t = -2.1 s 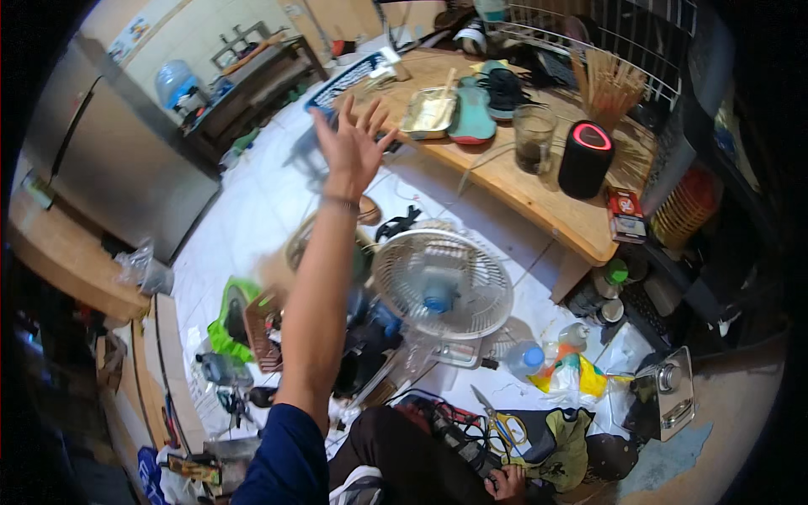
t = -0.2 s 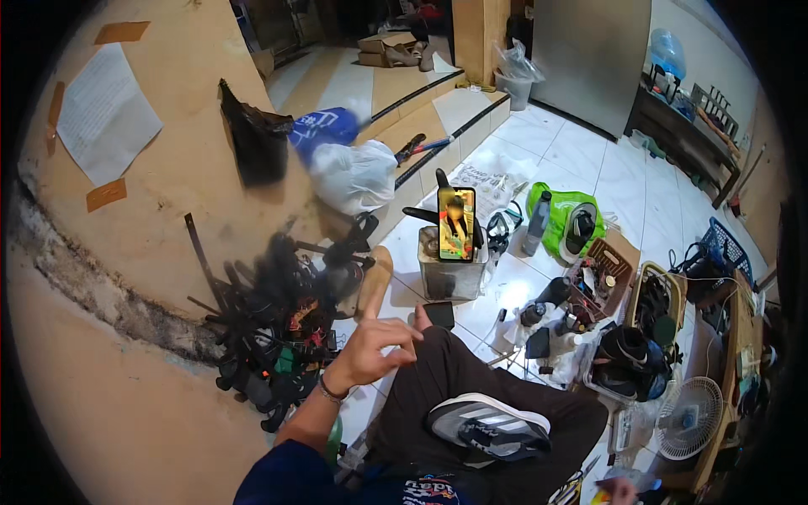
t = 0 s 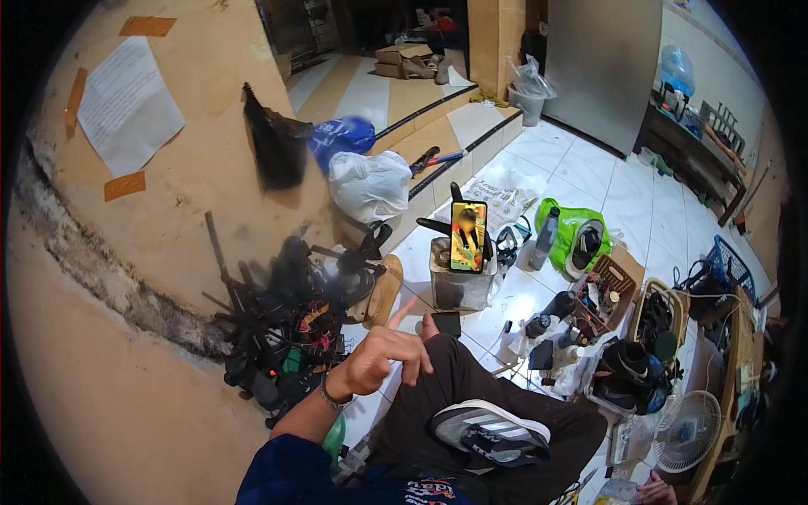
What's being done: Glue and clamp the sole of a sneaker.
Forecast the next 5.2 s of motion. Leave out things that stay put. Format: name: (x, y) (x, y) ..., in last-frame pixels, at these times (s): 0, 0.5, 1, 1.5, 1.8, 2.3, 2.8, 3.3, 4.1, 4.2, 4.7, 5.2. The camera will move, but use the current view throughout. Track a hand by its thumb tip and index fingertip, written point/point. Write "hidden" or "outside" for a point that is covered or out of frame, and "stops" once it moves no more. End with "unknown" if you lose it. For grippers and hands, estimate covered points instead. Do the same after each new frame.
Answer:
left hand: (387, 359)/(402, 383) (350, 375)/(389, 399) (372, 422)/(383, 410) (362, 380)/(397, 408) (370, 421)/(372, 409) (377, 420)/(376, 401) (448, 394)/(454, 368) (471, 432)/(482, 401) (445, 360)/(436, 368) (440, 359)/(431, 369) stops
right hand: (601, 497)/(610, 483) (646, 441)/(643, 403) outside (597, 465)/(590, 459) (542, 504)/(550, 496) outside/(530, 504) (505, 431)/(514, 405) (492, 433)/(502, 414) (652, 331)/(669, 316) (638, 330)/(658, 308) (687, 319)/(694, 314) (652, 345)/(659, 318)

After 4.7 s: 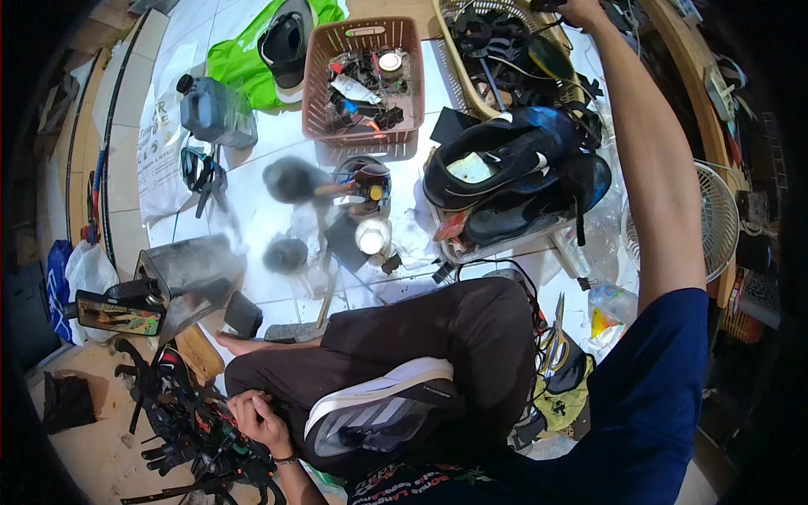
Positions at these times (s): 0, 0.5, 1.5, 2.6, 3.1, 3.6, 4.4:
left hand: (254, 396)/(263, 399) (255, 396)/(264, 402) (253, 396)/(263, 401) (253, 394)/(263, 401) (253, 396)/(265, 403) (238, 403)/(259, 407) (150, 471)/(107, 370)
right hand: (553, 13)/(560, 2) (521, 73)/(503, 31) (549, 90)/(542, 78) (523, 60)/(508, 42) (514, 71)/(496, 53) (529, 22)/(529, 19) (522, 80)/(533, 77)

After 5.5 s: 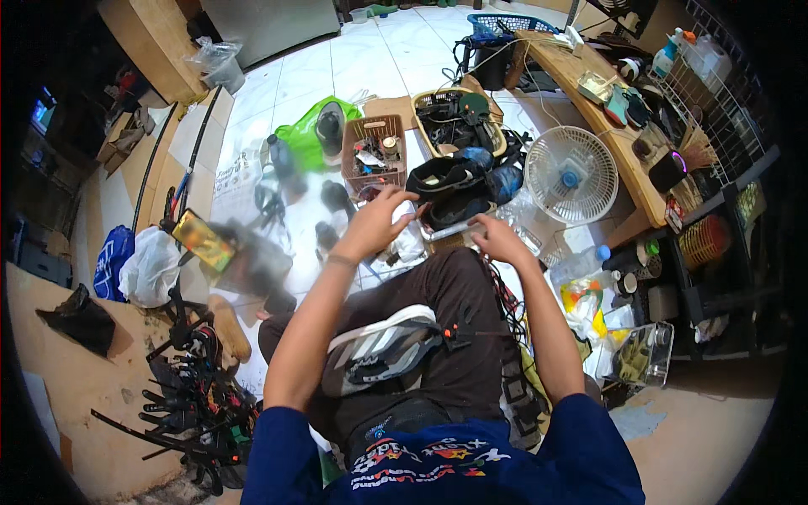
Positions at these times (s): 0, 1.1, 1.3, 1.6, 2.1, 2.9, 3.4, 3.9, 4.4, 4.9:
gray sneaker with white sole: (383, 350) (383, 350) (383, 350) (383, 350) (383, 350) (383, 345) (372, 364) stops
tan wooden strip: hidden (454, 200) (454, 200) (454, 200) (458, 184) (463, 158) (371, 359) (371, 361) (375, 366) (370, 358)
black and blue shoe: (448, 173) (355, 142) stops
black and blue shoe: (470, 202) (429, 125) (401, 117) (392, 145) stops
left hand: (411, 219)/(414, 199) (382, 156)/(378, 146) (350, 181)/(349, 171) (263, 320)/(271, 318) (273, 333)/(277, 323) (362, 363)/(341, 338) (352, 367)/(339, 345) (348, 368)/(339, 345) (355, 380)/(337, 346) (359, 367)/(344, 345)
right hand: (473, 238)/(474, 228) (433, 133)/(448, 131) (388, 133)/(395, 116) (443, 190)/(450, 181) (467, 228)/(463, 204) (474, 177)/(477, 171) (395, 353)/(384, 340) (383, 357)/(375, 328) (385, 358)/(379, 334) (385, 359)/(381, 334)

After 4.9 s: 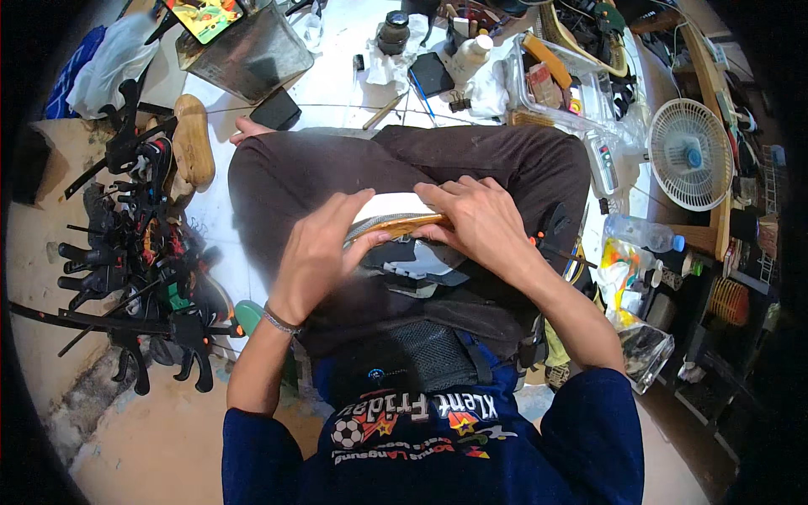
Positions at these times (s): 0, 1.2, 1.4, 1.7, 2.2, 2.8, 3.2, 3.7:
gray sneaker with white sole: (404, 240) (442, 228) (442, 226) (435, 225) (465, 240) (544, 328) (531, 304) (526, 299)
black and orange bar clamp: (550, 235) (554, 279) (596, 279) (615, 292) (628, 306) (585, 343) (568, 305) (560, 292)
tan wooden strip: (399, 226) (411, 198) (408, 193) (404, 193) (433, 212) (527, 319) (514, 310) (516, 311)
left hand: (383, 237)/(373, 194) (368, 217)/(356, 186) (365, 216)/(352, 185) (364, 214)/(348, 182) (378, 232)/(364, 191) (524, 329)/(533, 290) (519, 317)/(520, 280) (520, 312)/(516, 276)
right hand: (422, 234)/(428, 195) (531, 266)/(545, 253) (567, 259)/(584, 240) (584, 264)/(613, 269) (614, 302)/(625, 290) (580, 315)/(576, 324) (564, 290)/(564, 305) (558, 275)/(555, 284)

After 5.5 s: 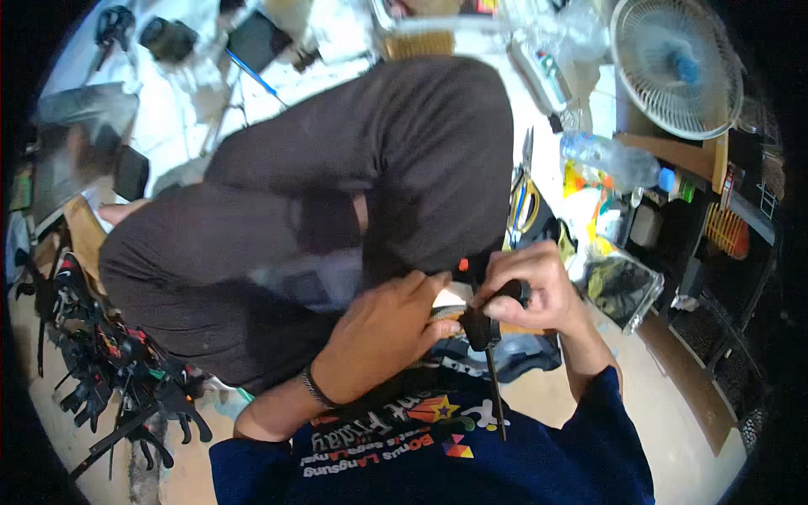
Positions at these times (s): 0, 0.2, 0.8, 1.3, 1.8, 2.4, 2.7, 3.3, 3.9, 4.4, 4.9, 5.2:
gray sneaker with white sole: (467, 323) (468, 326) (469, 464) outside outside outside outside outside (446, 303) (456, 305) (413, 349) (393, 324)
black and orange bar clamp: (485, 321) (479, 315) (496, 487) outside outside outside outside outside (411, 359) (407, 365) (446, 380) (426, 360)
tan wooden strip: (457, 316) (496, 323) hidden hidden hidden hidden hidden hidden (474, 314) (481, 318) (471, 322) (466, 324)
left hand: (451, 329)/(445, 277) (452, 321)/(440, 274) (430, 433)/(456, 450) (410, 491)/outside outside outside outside (315, 503)/outside (362, 326)/(357, 312) (373, 327)/(349, 290) (405, 342)/(408, 304) (383, 331)/(371, 290)
right hand: (478, 318)/(484, 299) (473, 291)/(481, 285) (471, 495)/(500, 488) outside outside outside outside outside (496, 295)/(535, 234) (494, 317)/(569, 248) (428, 405)/(448, 372) (436, 383)/(413, 345)

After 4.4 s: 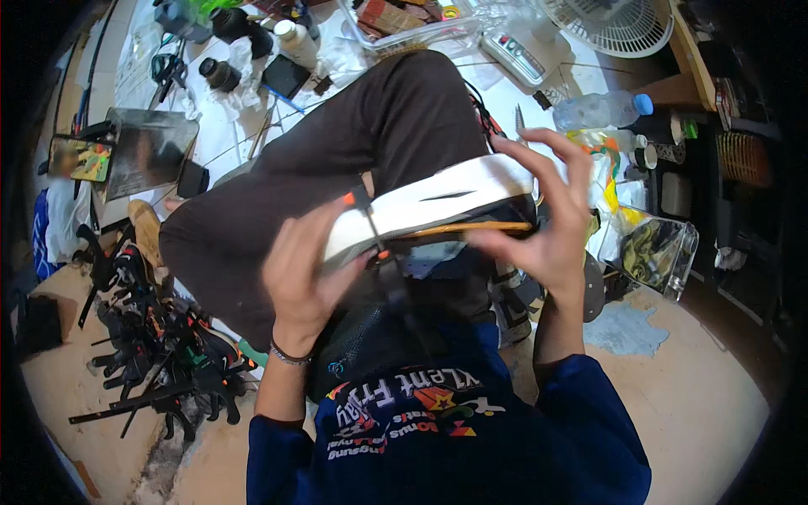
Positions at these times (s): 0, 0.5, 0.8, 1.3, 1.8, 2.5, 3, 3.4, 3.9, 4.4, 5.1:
gray sneaker with white sole: (427, 215) (389, 252) (378, 242) (427, 249) (346, 205) (146, 292) (144, 430) (123, 429) (251, 292) (390, 292) (395, 260)
black and orange bar clamp: (389, 275) (417, 278) (407, 271) (407, 289) (399, 210) (145, 331) (162, 488) (168, 475) (419, 401) (414, 345) (425, 312)
tan wooden strip: (454, 229) (453, 242) (452, 249) (450, 259) (392, 209) (186, 309) (194, 453) (184, 448) (298, 356) hidden hidden
left hand: (368, 254)/(339, 206) (396, 267)/(378, 205) (380, 263)/(361, 213) (380, 271)/(369, 219) (243, 289)/(245, 205) (228, 322)/(219, 237) (218, 438)/(215, 313) (212, 411)/(226, 314) (282, 373)/(165, 328) (361, 355)/(311, 275) (391, 257)/(370, 231)
right hand: (470, 230)/(510, 142) (408, 318)/(416, 265) (426, 309)/(388, 247) (487, 263)/(460, 201) (452, 237)/(448, 168) (259, 404)/(183, 294) (281, 501)/outside outside (572, 241)/(533, 180) (429, 262)/(449, 192) (425, 217)/(444, 163)

